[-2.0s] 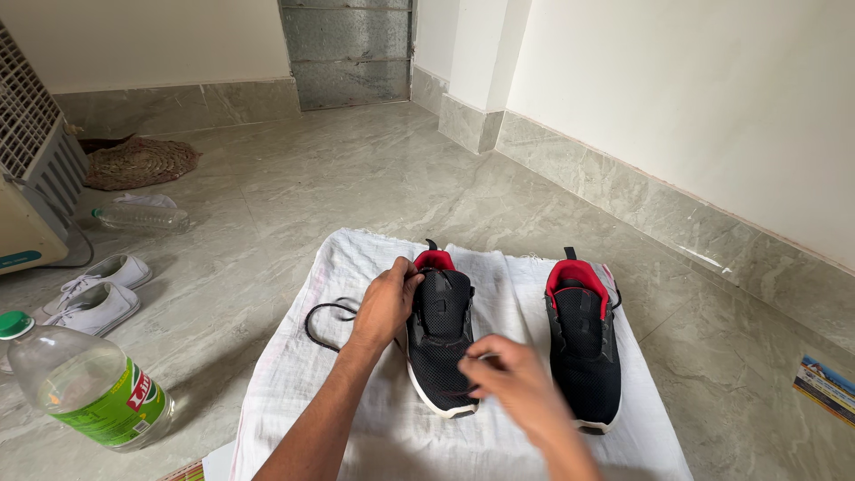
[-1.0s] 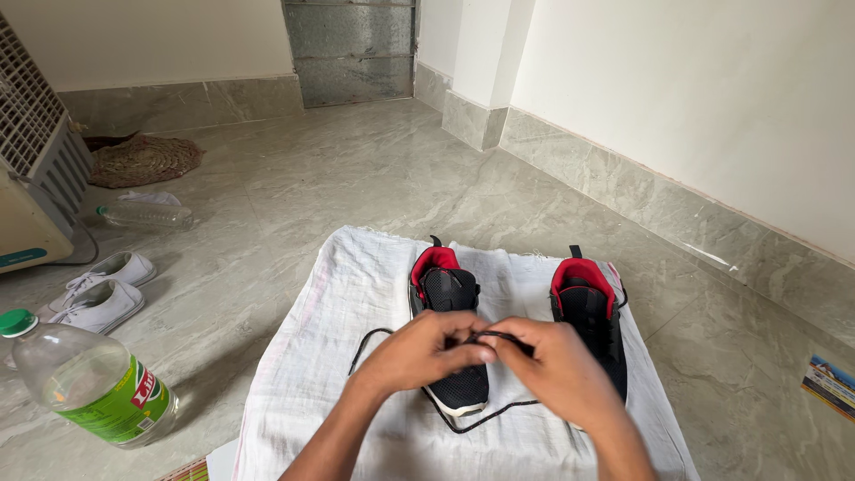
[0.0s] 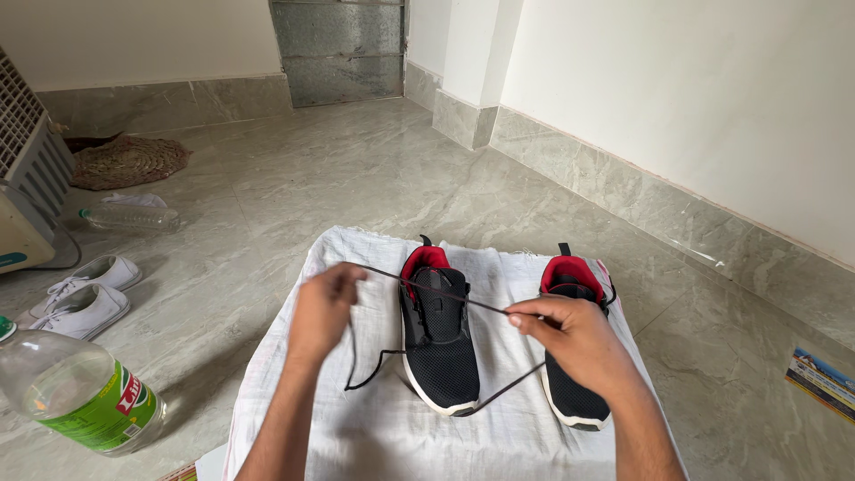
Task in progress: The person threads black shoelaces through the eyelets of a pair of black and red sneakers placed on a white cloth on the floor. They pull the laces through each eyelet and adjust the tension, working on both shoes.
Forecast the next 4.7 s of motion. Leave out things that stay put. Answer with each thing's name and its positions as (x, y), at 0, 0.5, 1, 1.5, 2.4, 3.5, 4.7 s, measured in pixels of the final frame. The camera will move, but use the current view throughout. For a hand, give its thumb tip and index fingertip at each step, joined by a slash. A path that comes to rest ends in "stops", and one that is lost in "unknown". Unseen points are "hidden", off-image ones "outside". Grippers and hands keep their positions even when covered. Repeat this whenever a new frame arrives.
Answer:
black shoelace: (448, 295) (458, 333) (444, 350) (424, 401) (358, 363) (352, 359) (346, 359)
left hand: (357, 275)/(368, 276) (456, 349)/(453, 327) (420, 379)/(428, 388) (442, 338)/(439, 327) (463, 338)/(463, 324) (462, 334)/(456, 321) (461, 327)/(451, 321)
right hand: (513, 320)/(510, 314) (473, 338)/(468, 328) (533, 318)/(534, 311) (510, 321)/(508, 309) (472, 353)/(478, 350) (467, 342)/(475, 347) (461, 341)/(472, 345)

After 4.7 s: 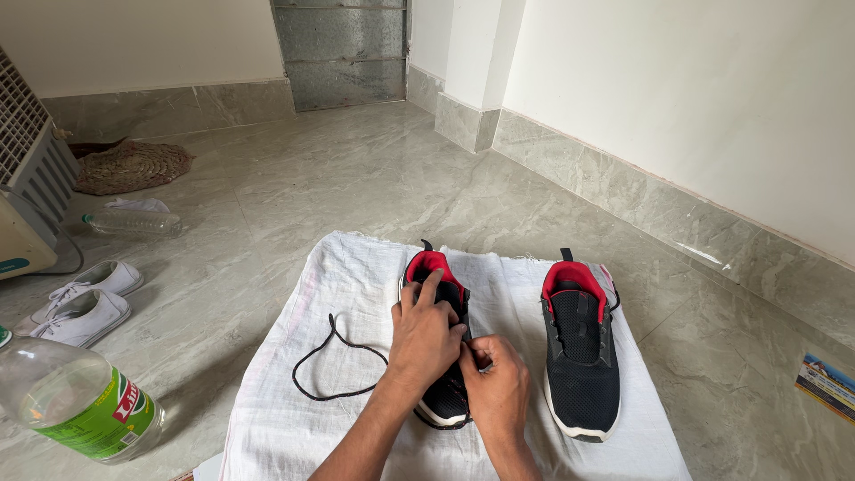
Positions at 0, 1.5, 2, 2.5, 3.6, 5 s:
black shoelace: (345, 365) (350, 364) (410, 359) (409, 359) (413, 361) (415, 363)
left hand: (462, 332)/(452, 326) (449, 327)/(450, 318) (381, 258)/(373, 234) (391, 295)/(408, 270) (412, 288)/(400, 287) (416, 322)/(401, 307)
right hand: (462, 347)/(474, 351) (478, 366)/(470, 345) (477, 368)/(469, 344) (471, 368)/(468, 345) stops

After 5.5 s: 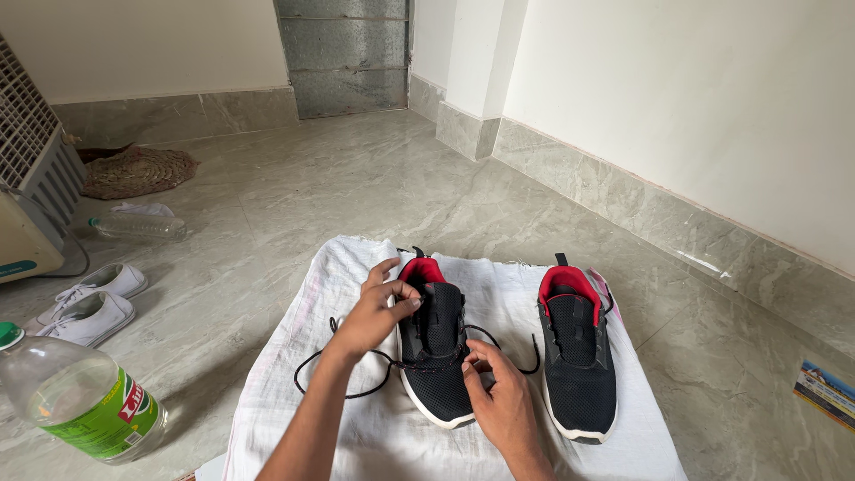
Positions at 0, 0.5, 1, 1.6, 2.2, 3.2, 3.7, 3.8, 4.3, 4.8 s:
black shoelace: (414, 363) (421, 357) (335, 349) (415, 352) (413, 356) (423, 345) (425, 346) (425, 349) (434, 303) (427, 334)
left hand: (419, 304)/(416, 303) (432, 315)/(434, 311) (433, 304)/(442, 311) (426, 280)/(432, 281) (410, 254)/(417, 257) (422, 245)/(427, 248) (481, 265)/(484, 269) (489, 249)/(493, 253) (362, 169)/(368, 175) (438, 319)/(437, 304)
right hand: (466, 369)/(471, 341) (476, 315)/(473, 300) (440, 322)/(438, 291) (448, 338)/(442, 325) (423, 374)/(480, 313) (427, 381)/(474, 327) (432, 318)/(445, 287) (414, 329)/(417, 319) (453, 324)/(444, 314) (451, 302)/(442, 295)

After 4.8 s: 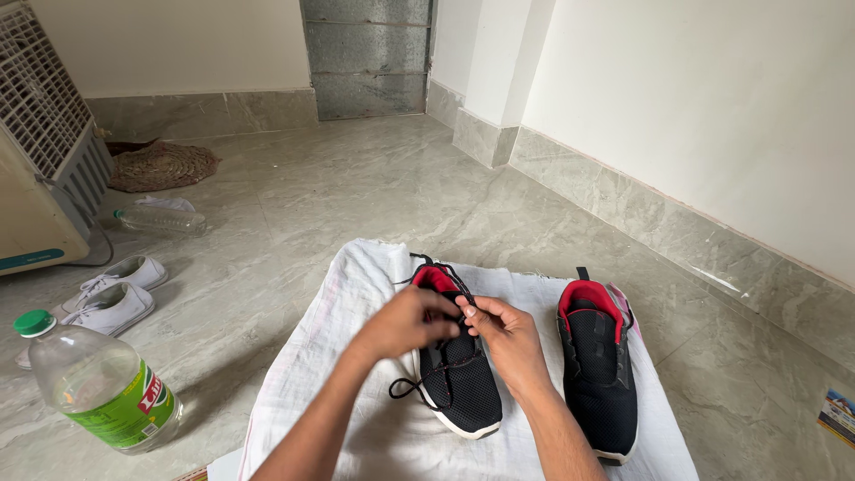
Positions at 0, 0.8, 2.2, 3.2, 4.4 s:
black shoelace: (444, 342) (440, 311) (424, 289) (444, 290) (448, 323)
left hand: (455, 328)/(455, 312) (450, 269)/(440, 276) (447, 334)/(419, 296) (465, 354)/(449, 320) (381, 301)/(392, 283)
right hand: (469, 311)/(460, 303) (450, 396)/(454, 393) (456, 330)/(463, 324) (479, 328)/(472, 326) (464, 340)/(465, 332)

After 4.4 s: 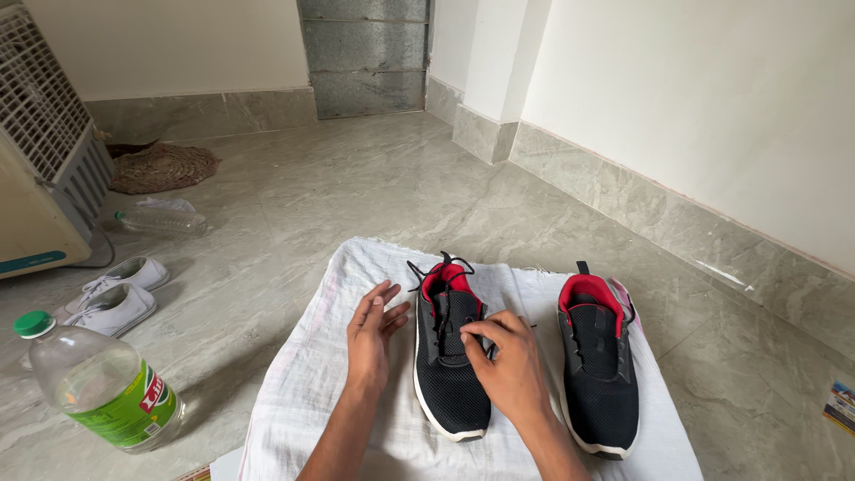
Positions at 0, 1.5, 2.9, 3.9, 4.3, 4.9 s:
black and red sneaker: (448, 351) (448, 351) (449, 348) (448, 342) (450, 335) (450, 331)
black shoelace: (446, 321) (466, 332) (456, 350) (453, 344) (457, 348) (451, 343)
left hand: (379, 300)/(390, 282) (446, 352)/(445, 329) (418, 323)/(427, 292) (432, 309)/(432, 300) (462, 302)/(447, 303) (438, 317)/(439, 297)
right hand: (463, 337)/(464, 329) (471, 319)/(446, 318) (450, 351)/(455, 346) (446, 355)/(454, 350) (440, 361)/(446, 355) (446, 354)/(453, 348)

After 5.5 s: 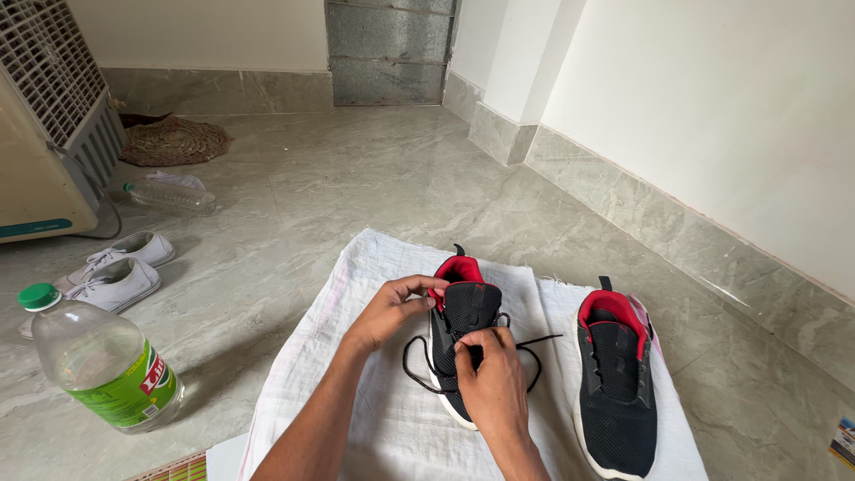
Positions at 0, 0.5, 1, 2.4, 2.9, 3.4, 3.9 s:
black and red sneaker: (465, 337) (469, 342) (471, 342) (475, 344) (476, 345) (479, 350) (481, 354)
black shoelace: (454, 355) (437, 367) (436, 366) (438, 364) (437, 364) (438, 365) (460, 349)
left hand: (432, 305)/(446, 289) (434, 308)/(449, 292) (440, 311)/(449, 293) (437, 321)/(450, 292) (441, 325)/(454, 294) (444, 330)/(456, 298) (447, 328)/(457, 298)
right hand: (460, 350)/(465, 347) (454, 349)/(465, 350) (451, 351)/(466, 352) (452, 347)/(460, 344) (448, 336)/(455, 329) (443, 330)/(458, 333) (490, 303)/(492, 300)

